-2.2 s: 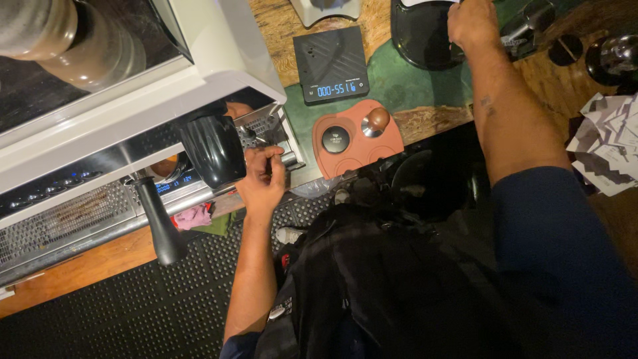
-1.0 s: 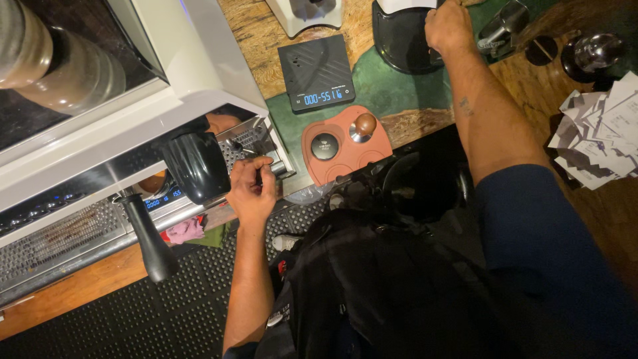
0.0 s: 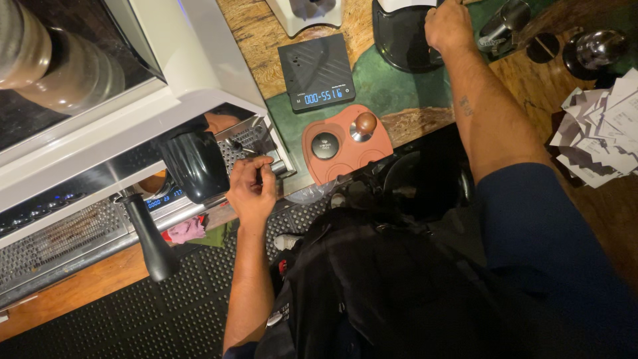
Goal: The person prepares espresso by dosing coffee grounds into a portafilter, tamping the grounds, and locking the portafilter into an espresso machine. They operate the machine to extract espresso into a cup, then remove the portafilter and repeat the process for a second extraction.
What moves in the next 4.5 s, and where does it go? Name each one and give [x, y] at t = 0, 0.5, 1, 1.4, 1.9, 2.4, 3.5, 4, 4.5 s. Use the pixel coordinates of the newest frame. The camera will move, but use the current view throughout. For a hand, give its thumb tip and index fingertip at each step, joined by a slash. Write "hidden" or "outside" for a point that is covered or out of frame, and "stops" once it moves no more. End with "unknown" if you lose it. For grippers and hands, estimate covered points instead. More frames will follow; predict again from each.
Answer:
steel portafilter with black handle: [435, 53] [435, 53] [442, 6] [441, 9] [300, 72] hidden [268, 173] stops
left hand: [265, 166]/[268, 160] [266, 166]/[268, 160] [267, 167]/[268, 161] [268, 168]/[270, 162] [256, 175]/[257, 167] [271, 186]/[263, 179] unknown
right hand: [433, 9]/[451, 5] [432, 10]/[453, 5] [431, 14]/[450, 12] [432, 16]/[451, 7] [326, 82]/[329, 64] [324, 83]/[330, 77] [280, 203]/[277, 201] [284, 197]/[281, 198] [285, 196]/[284, 198]

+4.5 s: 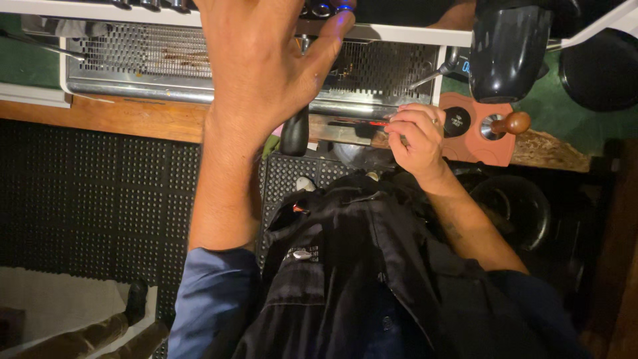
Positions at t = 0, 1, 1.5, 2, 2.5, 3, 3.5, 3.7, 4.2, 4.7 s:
white espresso cup: [316, 29] [316, 29] [316, 29] [316, 29] [316, 29] [316, 29] [316, 29] [316, 29] [317, 40] [345, 58]
small black scale with ribbed top: [306, 53] [306, 53] [306, 53] [306, 53] [306, 53] [306, 53] [306, 53] [306, 53] [287, 57] [221, 63]
left hand: [328, 26]/[322, 1] [328, 21]/outside [333, 15]/outside [332, 15]/outside [329, 17]/outside [336, 21]/outside [290, 59]/outside [230, 83]/[197, 60] [328, 88]/[252, 45] [260, 86]/[176, 68]
right hand: [390, 127]/[391, 128] [391, 123]/[389, 125] [390, 123]/[389, 125] [391, 123]/[390, 125] [392, 123]/[391, 126] [392, 125]/[391, 128] [391, 123]/[390, 127] [385, 122]/[391, 114] [302, 75]/[340, 13] [330, 86]/[375, 32]

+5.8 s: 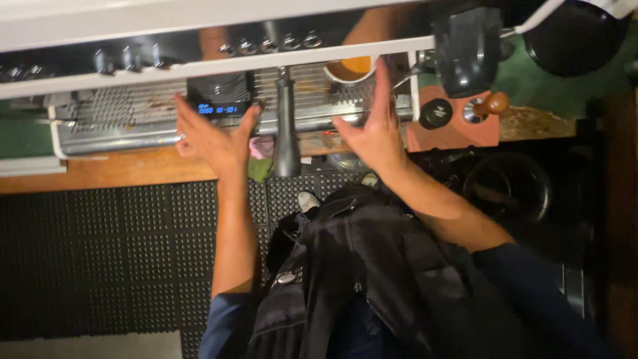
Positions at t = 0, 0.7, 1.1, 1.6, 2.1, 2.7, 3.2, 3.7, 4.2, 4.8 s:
steel portafilter with black handle: hidden outside outside [492, 147] [448, 145] [440, 150] [434, 159] [434, 159] [438, 153] [441, 150]
round black coffee distributor: [437, 113] [437, 113] [437, 113] [437, 113] [437, 113] [431, 109] [431, 142] [427, 138] [440, 134] [447, 108]
left hand: [260, 108]/[175, 97] [244, 167]/[228, 164] [325, 183]/[319, 174] [433, 207]/[443, 187] [446, 198]/[440, 178] [435, 184]/[427, 179] stops
right hand: [339, 119]/[385, 63] [465, 21]/[480, 1] [473, 26]/[489, 1] [463, 165]/[470, 163] [423, 165]/[432, 167] [444, 124]/[418, 109] [444, 157]/[421, 140] [430, 157]/[434, 129] [443, 147]/[423, 128] [448, 111]/[442, 89]

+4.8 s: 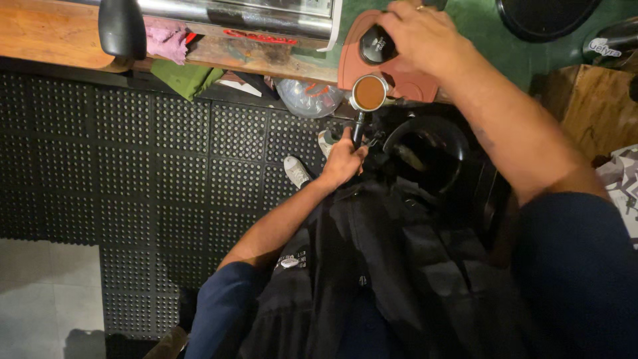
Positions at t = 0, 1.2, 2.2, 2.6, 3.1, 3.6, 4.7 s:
steel portafilter with black handle: [364, 111] [362, 118] [365, 134] [364, 125] [364, 127] [376, 124] [370, 128]
left hand: [365, 147]/[360, 139] [366, 148]/[360, 141] [368, 158]/[362, 147] [370, 154]/[363, 143] [369, 154]/[362, 142] [375, 156]/[364, 144] [368, 161]/[360, 147]
right hand: [395, 61]/[394, 29] [370, 99]/[373, 97] [381, 116]/[377, 112] [379, 113]/[376, 108] [380, 110]/[371, 99] [386, 113]/[378, 100] [376, 121]/[371, 107]

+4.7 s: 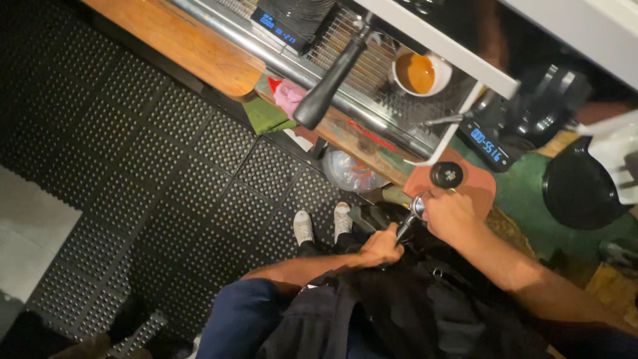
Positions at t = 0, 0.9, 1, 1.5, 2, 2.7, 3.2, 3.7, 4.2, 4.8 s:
steel portafilter with black handle: [411, 218] [408, 208] [404, 206] [406, 208] [359, 225] [215, 141] [235, 128] [317, 162] [333, 155] [281, 98]
small black scale with ribbed top: [294, 17] [294, 17] [294, 17] [294, 17] [294, 17] [294, 17] [294, 17] [326, 67] [290, 65] [243, 52]
steel tamper with wooden handle: hidden [435, 194] [439, 195] [490, 191] [460, 182] stops
left hand: [399, 246]/[395, 231] [398, 234]/[392, 221] [397, 233]/[391, 218] [388, 241]/[391, 226] [331, 256]/[338, 236] [164, 195]/[189, 220] [157, 201]/[154, 210] [307, 110]/[334, 39] [272, 94]/[295, 35] [244, 95]/[261, 24]
right hand: [426, 215]/[427, 202] [433, 206]/[440, 189] [429, 205]/[441, 183] [475, 190]/[493, 178] [377, 195]/[379, 180] [196, 163]/[193, 163] [216, 150]/[216, 153] [300, 178]/[297, 177] [315, 172]/[312, 172] [265, 116]/[262, 116]

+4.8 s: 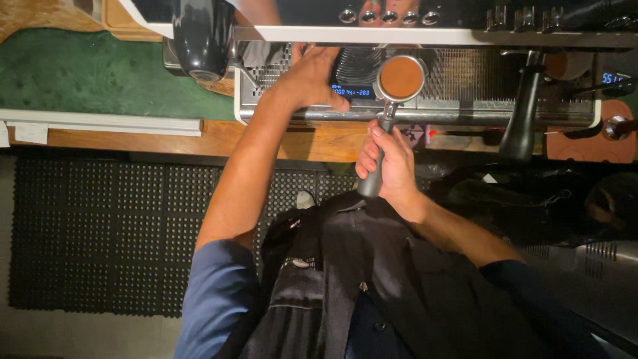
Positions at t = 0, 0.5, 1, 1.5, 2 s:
steel portafilter with black handle: [391, 106] [392, 93] [339, 119] [351, 96] [323, 120]
small black scale with ribbed top: [357, 74] [429, 81] stops
left hand: [342, 113]/[343, 36] [337, 129]/[337, 109] outside unknown
right hand: [378, 129]/[373, 130] [377, 115]/[372, 121] [360, 81]/[356, 69] [352, 83]/[340, 84] [322, 106]/[320, 118]

